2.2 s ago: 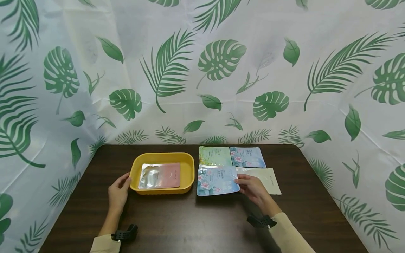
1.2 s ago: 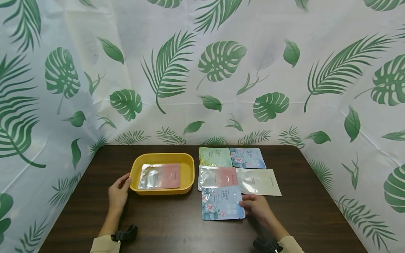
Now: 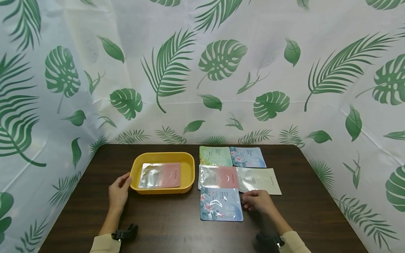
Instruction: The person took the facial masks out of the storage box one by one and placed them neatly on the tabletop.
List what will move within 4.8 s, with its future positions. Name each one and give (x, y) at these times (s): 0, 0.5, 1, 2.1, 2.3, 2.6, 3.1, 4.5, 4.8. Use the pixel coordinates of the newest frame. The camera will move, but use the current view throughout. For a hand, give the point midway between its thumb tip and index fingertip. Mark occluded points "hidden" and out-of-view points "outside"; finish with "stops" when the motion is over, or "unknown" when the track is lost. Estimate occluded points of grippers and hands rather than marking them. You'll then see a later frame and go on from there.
right hand: (249, 198) (245, 187) (239, 178) (221, 164) (216, 162) (208, 161) (193, 161) (178, 178) (181, 176)

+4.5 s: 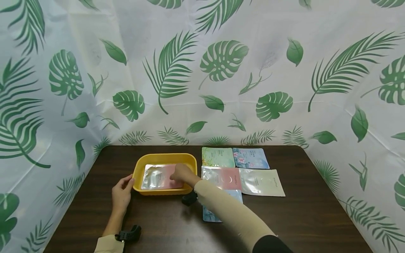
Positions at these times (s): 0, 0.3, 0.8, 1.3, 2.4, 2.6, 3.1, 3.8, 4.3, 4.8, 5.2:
pink and silver facial mask packet: (163, 176) (162, 177) (161, 177) (159, 177) (161, 174) (161, 174) (165, 170) (176, 167) (192, 164) (210, 166) (226, 171)
right hand: (180, 179) (183, 177) (183, 177) (182, 175) (183, 169) (183, 166) (188, 163) (199, 160) (217, 158) (237, 160) (253, 167)

